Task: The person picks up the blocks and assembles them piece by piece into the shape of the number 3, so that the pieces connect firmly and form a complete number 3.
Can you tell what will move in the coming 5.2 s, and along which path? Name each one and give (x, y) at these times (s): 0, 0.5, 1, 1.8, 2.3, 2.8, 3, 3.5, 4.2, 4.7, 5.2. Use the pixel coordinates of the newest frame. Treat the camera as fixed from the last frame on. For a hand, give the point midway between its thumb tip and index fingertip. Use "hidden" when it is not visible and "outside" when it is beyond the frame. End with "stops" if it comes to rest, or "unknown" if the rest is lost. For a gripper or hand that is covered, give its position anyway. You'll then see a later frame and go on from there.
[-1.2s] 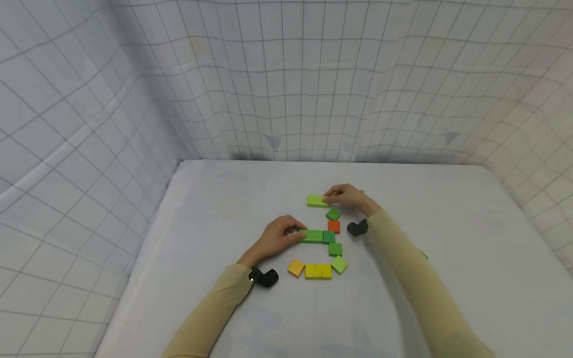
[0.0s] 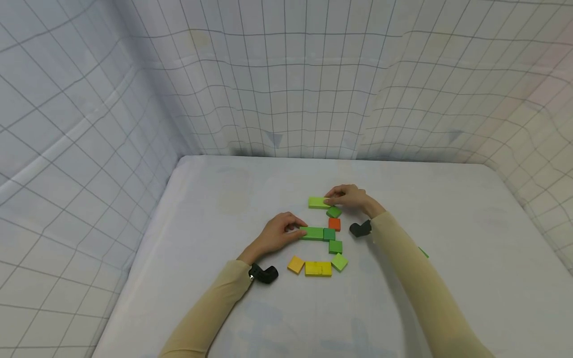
green square block: (424, 253) (424, 253) (424, 253) (424, 253) (419, 257) (405, 240) (391, 227) (352, 197) (311, 186) (300, 195) (301, 199)
right hand: (315, 201) (316, 201) (323, 195) (394, 226) (407, 251) (396, 240) (384, 228) (345, 197) (304, 186) (294, 192) (295, 198)

